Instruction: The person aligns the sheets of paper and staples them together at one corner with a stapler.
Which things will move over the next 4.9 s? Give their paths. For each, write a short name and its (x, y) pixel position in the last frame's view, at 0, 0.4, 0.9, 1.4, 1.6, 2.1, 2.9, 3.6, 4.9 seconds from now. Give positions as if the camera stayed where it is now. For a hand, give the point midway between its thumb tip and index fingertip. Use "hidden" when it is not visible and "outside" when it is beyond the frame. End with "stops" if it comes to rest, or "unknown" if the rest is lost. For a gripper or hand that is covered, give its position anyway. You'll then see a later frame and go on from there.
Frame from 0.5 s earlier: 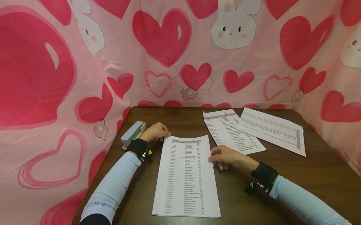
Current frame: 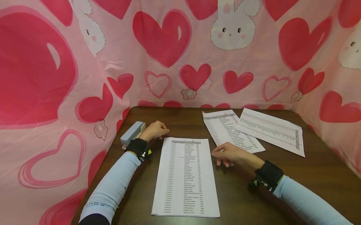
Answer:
left hand: (165, 133) (168, 130) (174, 128) (182, 126) (185, 126) (192, 126) (196, 125) (198, 124) (201, 126)
right hand: (210, 156) (213, 152) (216, 146) (221, 141) (222, 141) (224, 139) (229, 137) (235, 136) (250, 136)

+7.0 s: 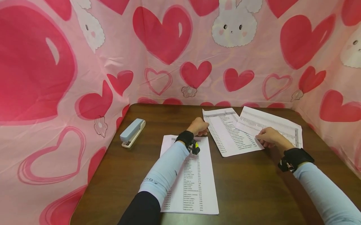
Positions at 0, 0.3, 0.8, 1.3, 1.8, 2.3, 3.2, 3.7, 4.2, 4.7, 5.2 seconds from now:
white printed paper sheet with a curled corner: (230, 131) (230, 131) (230, 131) (230, 131) (230, 132) (232, 131) (228, 129) (223, 126) (218, 124) (213, 124) (207, 125)
left hand: (205, 127) (205, 128) (205, 128) (205, 131) (206, 131) (208, 129) (202, 126) (197, 123) (191, 121) (186, 120) (179, 121)
right hand: (257, 139) (256, 141) (256, 141) (253, 142) (253, 141) (254, 140) (250, 138) (246, 136) (242, 135) (237, 135) (231, 136)

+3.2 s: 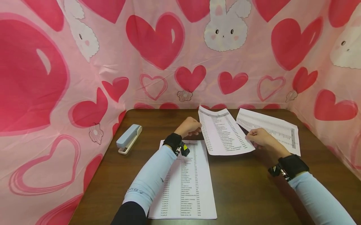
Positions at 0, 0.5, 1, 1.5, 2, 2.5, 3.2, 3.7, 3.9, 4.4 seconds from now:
white printed paper sheet with a curled corner: (223, 131) (219, 129) (214, 127) (209, 127) (202, 128) (196, 129) (191, 133) (185, 143) (184, 145) (183, 155)
left hand: (198, 129) (192, 126) (187, 125) (181, 124) (174, 125) (167, 127) (159, 134) (154, 142) (154, 145) (153, 153)
right hand: (246, 140) (242, 138) (237, 137) (233, 137) (227, 138) (222, 140) (217, 149) (213, 159) (212, 162) (211, 173)

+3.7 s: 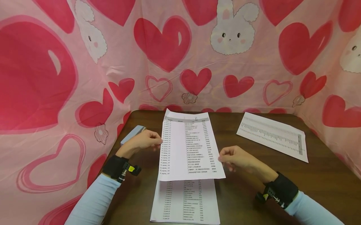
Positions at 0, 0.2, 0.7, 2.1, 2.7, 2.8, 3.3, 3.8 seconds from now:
white printed paper sheet with a curled corner: (190, 145) (188, 148) (187, 157) (185, 176) (185, 179) stops
left hand: (159, 144) (158, 147) (157, 155) (155, 170) (156, 173) (156, 174) (155, 172) (162, 157)
right hand: (218, 162) (217, 166) (215, 177) (215, 196) (215, 199) (215, 199) (217, 198) (221, 179)

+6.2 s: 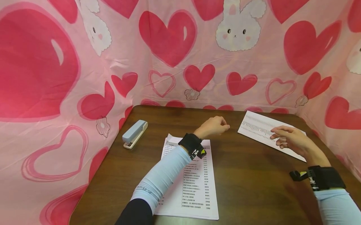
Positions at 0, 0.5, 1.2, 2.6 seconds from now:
left hand: (226, 128) (229, 128) (231, 132) (233, 133)
right hand: (273, 132) (279, 131) (287, 134) (298, 141)

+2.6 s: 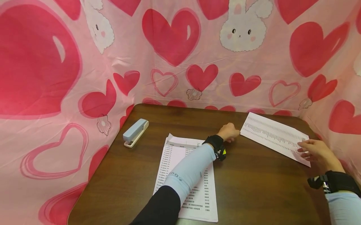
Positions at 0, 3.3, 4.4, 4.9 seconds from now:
right hand: (301, 146) (305, 158) unknown

